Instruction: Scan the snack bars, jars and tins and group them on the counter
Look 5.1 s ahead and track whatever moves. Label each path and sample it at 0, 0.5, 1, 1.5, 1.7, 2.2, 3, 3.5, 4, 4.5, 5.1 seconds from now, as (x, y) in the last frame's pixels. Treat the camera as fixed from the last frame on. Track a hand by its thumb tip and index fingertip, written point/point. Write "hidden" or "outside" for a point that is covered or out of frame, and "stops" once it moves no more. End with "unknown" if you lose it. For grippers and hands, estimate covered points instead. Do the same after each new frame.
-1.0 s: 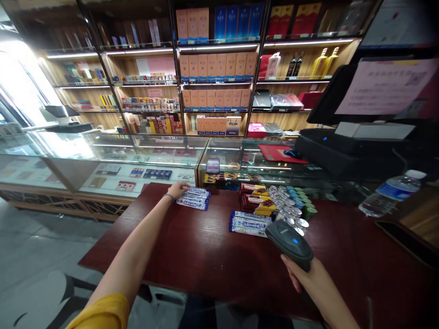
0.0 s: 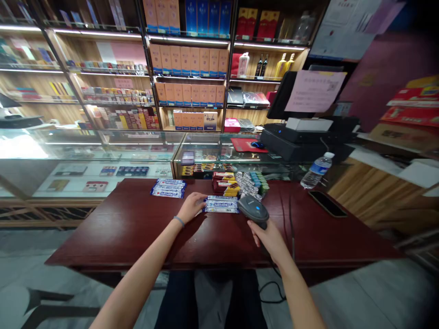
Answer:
gray handheld barcode scanner: (254, 210) (257, 215) (256, 218) (250, 218) (249, 217) (242, 217) (239, 219) (244, 218) (240, 214) stops
blue and white snack bar: (222, 206) (222, 205) (208, 198) (200, 200) (199, 199) (198, 193) (198, 191) (192, 188) (164, 179) (172, 182) (172, 182)
left hand: (205, 203)/(208, 197) (209, 207)/(210, 202) (196, 202)/(195, 197) (190, 206)/(188, 198) (189, 205)/(188, 198) (188, 202)/(189, 201) (186, 201)/(188, 200) (181, 197)/(181, 191) (155, 184)/(156, 178) (162, 185)/(165, 180) (160, 186)/(164, 181)
right hand: (247, 221)/(251, 223) (250, 226)/(255, 229) (248, 229)/(253, 230) (244, 228)/(249, 232) (242, 229)/(248, 231) (236, 230)/(240, 224) (235, 232)/(238, 227) (237, 231)/(241, 226) (234, 226)/(238, 224) (235, 223)/(240, 223) (235, 221)/(239, 225)

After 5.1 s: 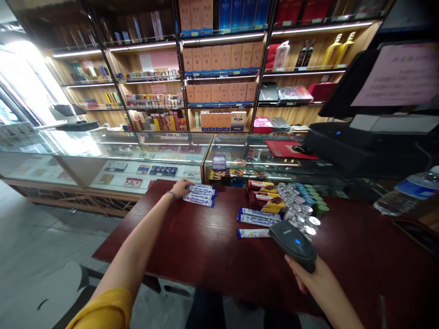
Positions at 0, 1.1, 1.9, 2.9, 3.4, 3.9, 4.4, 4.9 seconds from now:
gray handheld barcode scanner: (294, 244) (322, 258) (293, 257) (293, 258) (295, 252) (302, 252) (306, 251) (307, 249)
blue and white snack bar: (254, 233) (261, 234) (231, 213) (234, 216) (230, 215) (215, 201) (201, 188) (201, 188)
left hand: (189, 190)/(194, 185) (248, 238)/(246, 226) (218, 215)/(217, 208) (219, 217)/(219, 213) (217, 213)/(215, 209) (201, 193)/(198, 195) (193, 185)/(190, 188) (192, 188)/(188, 186)
right hand: (286, 253)/(290, 257) (314, 274)/(315, 269) (291, 278)/(288, 257) (291, 278)/(288, 255) (289, 270)/(292, 263) (295, 267)/(295, 262) (298, 263)/(300, 262) (299, 262)/(302, 261)

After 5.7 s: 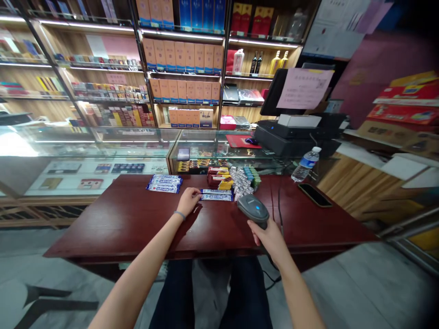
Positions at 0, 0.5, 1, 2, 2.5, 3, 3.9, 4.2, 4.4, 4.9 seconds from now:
gray handheld barcode scanner: (254, 209) (258, 214) (255, 214) (230, 212) (227, 214) (233, 211) (236, 209) (235, 209) stops
blue and white snack bar: (217, 197) (217, 198) (218, 199) (185, 192) (185, 191) (170, 188) (165, 185) stops
left hand: (200, 195)/(200, 194) (205, 200)/(206, 196) (206, 201)/(206, 201) (174, 193)/(175, 197) (172, 192)/(175, 196) (164, 190)/(164, 192) (153, 183)/(156, 182) (154, 188)/(157, 185) stops
right hand: (247, 220)/(249, 214) (252, 225)/(256, 224) (249, 225)/(252, 223) (224, 223)/(227, 218) (222, 227)/(224, 220) (226, 221)/(230, 221) (229, 220)/(234, 221) (228, 218)/(232, 221) stops

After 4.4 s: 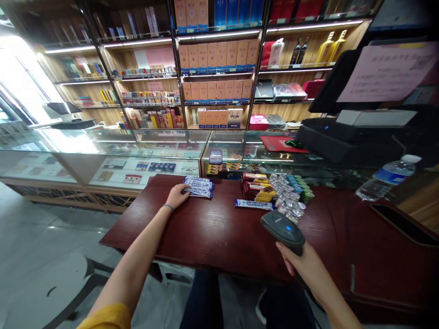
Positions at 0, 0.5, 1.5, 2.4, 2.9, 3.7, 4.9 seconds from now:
gray handheld barcode scanner: (283, 230) (281, 230) (311, 238) (323, 247) (309, 242) (278, 243) (294, 240)
blue and white snack bar: (254, 205) (254, 205) (254, 205) (256, 205) (233, 202) (226, 201) (198, 182)
left hand: (189, 192)/(190, 188) (189, 189)/(190, 187) (211, 193)/(211, 190) (243, 206)/(247, 203) (218, 202)/(220, 203) (214, 201)/(215, 204) (192, 182)/(191, 181)
right hand: (275, 241)/(280, 244) (273, 241)/(277, 243) (299, 248)/(306, 254) (315, 259)/(319, 261) (298, 254)/(302, 255) (275, 259)/(274, 244) (284, 251)/(288, 249)

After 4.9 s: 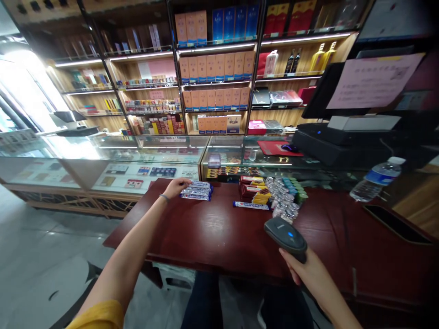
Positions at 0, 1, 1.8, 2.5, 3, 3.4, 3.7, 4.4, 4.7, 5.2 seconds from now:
gray handheld barcode scanner: (287, 238) (288, 234) (313, 240) (314, 242) (301, 238) (267, 236) (264, 237) (273, 236) (276, 234) (278, 235)
blue and white snack bar: (251, 206) (251, 206) (254, 206) (253, 206) (227, 204) (217, 204) (217, 202) (210, 194) (199, 185) (197, 186)
left hand: (192, 185)/(191, 184) (188, 189)/(192, 185) (243, 208)/(245, 203) (245, 207)/(246, 207) (217, 203)/(218, 205) (206, 203)/(207, 205) (205, 203)/(207, 205) (201, 197)/(201, 198) (190, 190)/(190, 189) (189, 196)/(194, 192)
right hand: (278, 248)/(282, 247) (280, 244)/(284, 242) (306, 251)/(306, 242) (309, 254)/(308, 248) (293, 249)/(296, 245) (265, 249)/(266, 236) (261, 253)/(261, 239) (266, 250)/(268, 236) (270, 247)/(271, 235) (270, 245)/(272, 236)

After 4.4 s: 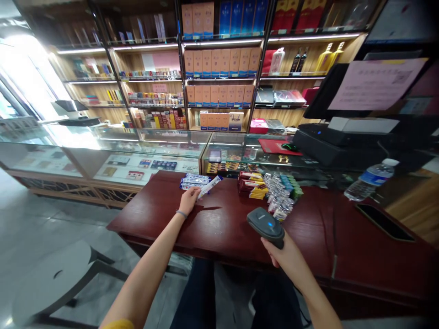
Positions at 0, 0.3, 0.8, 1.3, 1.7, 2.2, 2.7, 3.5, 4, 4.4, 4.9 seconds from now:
gray handheld barcode scanner: (267, 226) (270, 224) (272, 224) (273, 225) (273, 225) (281, 226) (302, 229) (301, 223) (274, 211) (252, 204) (248, 208)
blue and white snack bar: (209, 186) (199, 177) stops
yellow and dark red snack packet: hidden hidden hidden hidden hidden (256, 195) (256, 195) (254, 183) (222, 196) (218, 195) (217, 199)
left hand: (201, 189)/(201, 190) (191, 182)/(190, 180) (189, 187)/(194, 184) (190, 190)/(193, 186) (191, 190)/(193, 186) (194, 186)/(195, 182) (234, 190)/(239, 180) (245, 187)/(248, 185) (213, 192)/(214, 189) (208, 192)/(209, 188) (207, 192)/(207, 188)
right hand: (260, 237)/(263, 226) (263, 235)/(266, 225) (264, 233)/(266, 226) (264, 232)/(268, 232) (263, 233)/(267, 230) (272, 234)/(276, 228) (292, 239)/(295, 231) (293, 232)/(294, 225) (267, 221)/(274, 227) (249, 215)/(253, 214) (245, 220)/(245, 214)

